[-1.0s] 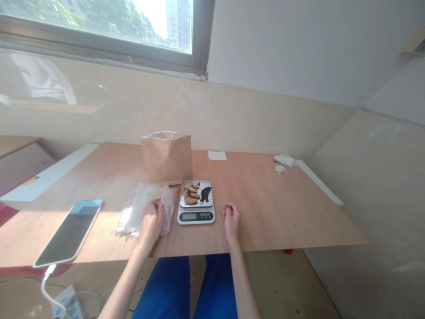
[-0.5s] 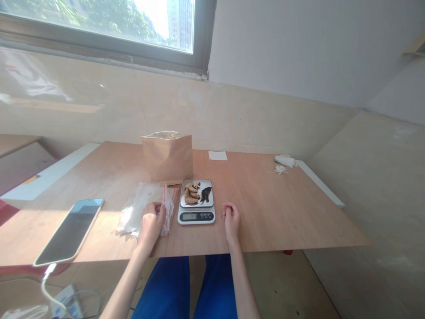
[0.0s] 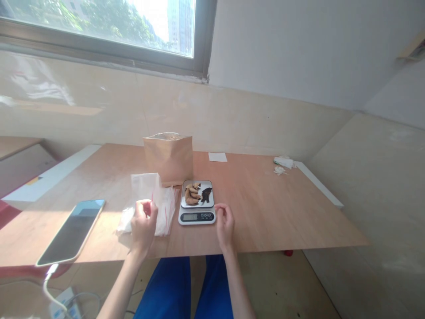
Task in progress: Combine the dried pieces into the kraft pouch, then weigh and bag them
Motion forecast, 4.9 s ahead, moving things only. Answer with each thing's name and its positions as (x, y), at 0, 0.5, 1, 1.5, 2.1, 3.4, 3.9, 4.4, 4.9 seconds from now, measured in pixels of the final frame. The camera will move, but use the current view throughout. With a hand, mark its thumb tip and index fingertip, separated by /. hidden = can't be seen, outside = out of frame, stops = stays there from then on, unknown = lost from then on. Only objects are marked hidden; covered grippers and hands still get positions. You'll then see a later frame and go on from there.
clear zip bag with red seal: (147, 191) (174, 197) (170, 201) (173, 195) (170, 201) (177, 211) (178, 210) (179, 211) (193, 214)
dark dried slice: (207, 194) (207, 194) (204, 195) (206, 189) (173, 209) hidden hidden hidden hidden
bunch of tan dried slices: (191, 198) (191, 198) (191, 198) (191, 198) (193, 196) (177, 223) (180, 220) (183, 216) (191, 218)
small dark-edged dried pieces: (197, 187) (197, 187) (197, 187) (197, 187) (197, 187) (194, 187) (200, 182) (182, 206) hidden
left hand: (154, 203)/(152, 207) (150, 203)/(149, 212) (158, 189)/(158, 198) (161, 191)/(160, 199) (158, 192)/(158, 202) (166, 200)/(165, 209) (167, 202)/(164, 213) (164, 202)/(163, 213) (173, 205)/(169, 198)
right hand: (218, 207)/(213, 207) (200, 199)/(198, 205) (201, 202)/(201, 189) (212, 186)/(209, 185) (196, 199)/(192, 195) (199, 185)/(195, 179) (197, 188)/(197, 179) (196, 208)/(197, 191) (215, 210)/(203, 208)

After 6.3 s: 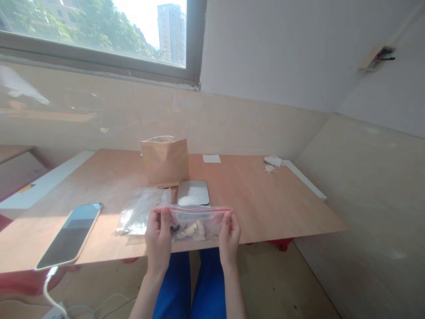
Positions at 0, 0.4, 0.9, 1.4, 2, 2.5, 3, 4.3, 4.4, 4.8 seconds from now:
left hand: (167, 208)/(171, 218) (176, 213)/(177, 218) (171, 214)/(172, 218) (179, 218)/(179, 216) (183, 218)/(182, 213) (184, 220)/(183, 215) (186, 221)/(187, 220) (192, 224)/(194, 223) (193, 224)/(194, 223) (195, 218)/(196, 218)
right hand: (227, 210)/(215, 218) (222, 211)/(216, 216) (218, 211)/(211, 219) (212, 213)/(209, 213) (208, 214)/(205, 212) (205, 216)/(202, 218) (208, 215)/(202, 218) (198, 220)/(197, 220) (197, 219)/(196, 220) (203, 215)/(198, 220)

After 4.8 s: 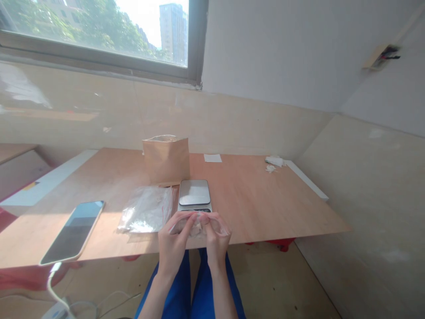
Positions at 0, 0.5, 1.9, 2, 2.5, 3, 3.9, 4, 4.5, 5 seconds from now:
kraft paper pouch: (167, 159) (167, 159) (167, 163) (167, 166) (169, 182) (168, 182) (165, 183) stops
clear zip bag with red seal: (197, 227) (198, 229) (239, 184) stops
bunch of tan dried slices: hidden (199, 236) (240, 186) stops
round pale dried piece: hidden hidden hidden hidden hidden hidden (176, 210) (183, 212) (198, 192) (192, 195)
left hand: (196, 216)/(197, 216) (180, 204)/(192, 220) (150, 149)/(148, 146) (150, 157)/(146, 150) (160, 200)/(158, 195) (162, 202)/(162, 198) (159, 201)/(157, 195) (158, 200)/(158, 194) (152, 200)/(154, 192) (151, 200)/(153, 191)
right hand: (203, 214)/(199, 218) (229, 208)/(215, 221) (218, 182)/(219, 173) (208, 187)/(204, 176) (179, 195)/(175, 190) (179, 193)/(174, 191) (174, 217)/(179, 202) (180, 219)/(184, 204) (195, 197)/(197, 186) (195, 200)/(191, 190)

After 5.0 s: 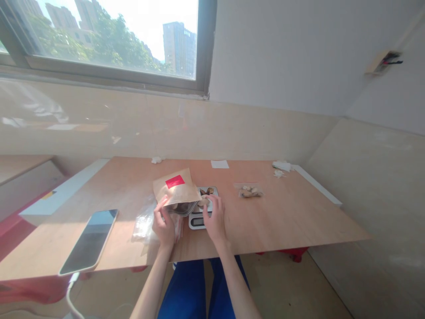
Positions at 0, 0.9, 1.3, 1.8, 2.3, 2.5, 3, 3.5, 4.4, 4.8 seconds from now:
kraft paper pouch: (176, 191) (175, 190) (176, 190) (175, 191) (176, 191) (176, 191) (176, 190) (177, 191) (174, 167) (170, 162)
oval pale dried piece: hidden hidden hidden (216, 211) (213, 200) stops
left hand: (164, 208)/(165, 199) (163, 208)/(166, 200) (164, 208)/(166, 200) (161, 208)/(163, 200) (162, 208)/(163, 200) (163, 208)/(164, 200) (164, 208)/(164, 200) (164, 208)/(165, 200) (153, 153)/(150, 153) (144, 182)/(143, 178)

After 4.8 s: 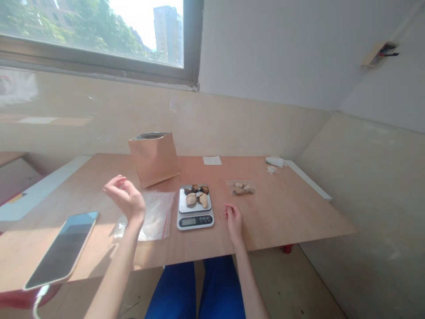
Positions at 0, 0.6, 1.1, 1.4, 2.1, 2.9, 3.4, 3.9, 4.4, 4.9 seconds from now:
clear zip bag with red seal: (153, 215) (153, 215) (148, 214) (176, 210) (165, 205) (166, 209) (169, 210) (165, 212) (166, 215) (166, 220)
round pale dried piece: (191, 200) (191, 200) (191, 200) (191, 200) (191, 200) (190, 199) (186, 193) (167, 211) (170, 212) (169, 215)
oval pale dried piece: (203, 200) (203, 200) (203, 200) (203, 200) (206, 199) (167, 218) (172, 220) hidden hidden hidden
dark dried piece: (187, 191) (187, 191) (187, 191) (187, 191) (187, 191) (187, 191) (187, 191) (187, 192) (174, 183) (168, 200)
left hand: (125, 182)/(124, 178) (163, 218)/(161, 213) (162, 218)/(164, 206) (162, 222)/(167, 209) (154, 206)/(153, 198) (153, 207)/(154, 197) (157, 210)/(157, 199) (156, 211)/(155, 201) (157, 210)/(157, 202) (160, 209)/(161, 201)
right hand: (228, 206)/(224, 206) (225, 208)/(219, 209) (220, 207)/(215, 206) (188, 210)/(184, 216) (206, 204)/(205, 196) (191, 201)/(185, 193) (189, 191)/(189, 187) (188, 194)/(184, 188) (174, 186)/(174, 181) (170, 199)/(168, 192)

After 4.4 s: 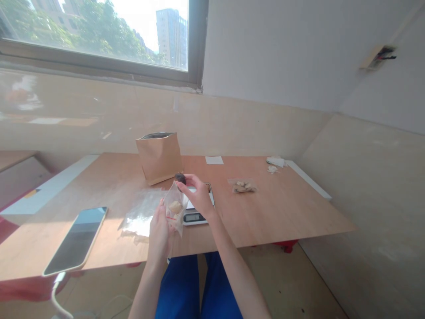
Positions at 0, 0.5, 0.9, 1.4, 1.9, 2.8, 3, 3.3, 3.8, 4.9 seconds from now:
clear zip bag with red seal: (174, 208) (174, 212) (176, 209) (179, 208) (179, 205) (193, 231) (195, 231) (196, 225) (195, 231) (195, 235)
round pale dried piece: (175, 207) (174, 210) (175, 209) (177, 208) (176, 203) (188, 232) (191, 233) (194, 230) (191, 234) (193, 238)
dark dried piece: (180, 179) (174, 195) (180, 198) (181, 199) (182, 196) hidden hidden hidden hidden hidden
brown dried piece: (208, 188) (208, 188) (204, 184) (199, 179) (177, 211) hidden hidden hidden hidden hidden
left hand: (163, 205)/(163, 198) (167, 204)/(167, 197) (165, 207)/(165, 198) (164, 205)/(165, 198) (166, 206)/(165, 196) (169, 211)/(175, 214) (171, 210)/(173, 212) (170, 212)/(175, 213) (167, 212)/(170, 216) (174, 221)/(173, 225)
right hand: (180, 183)/(180, 178) (176, 195)/(174, 188) (191, 181)/(187, 173) (202, 182)/(196, 178) (193, 204)/(196, 187) (221, 211)/(206, 214) (223, 208)/(213, 211) (229, 209)/(216, 215) (230, 211)/(218, 218) (220, 216)/(215, 222)

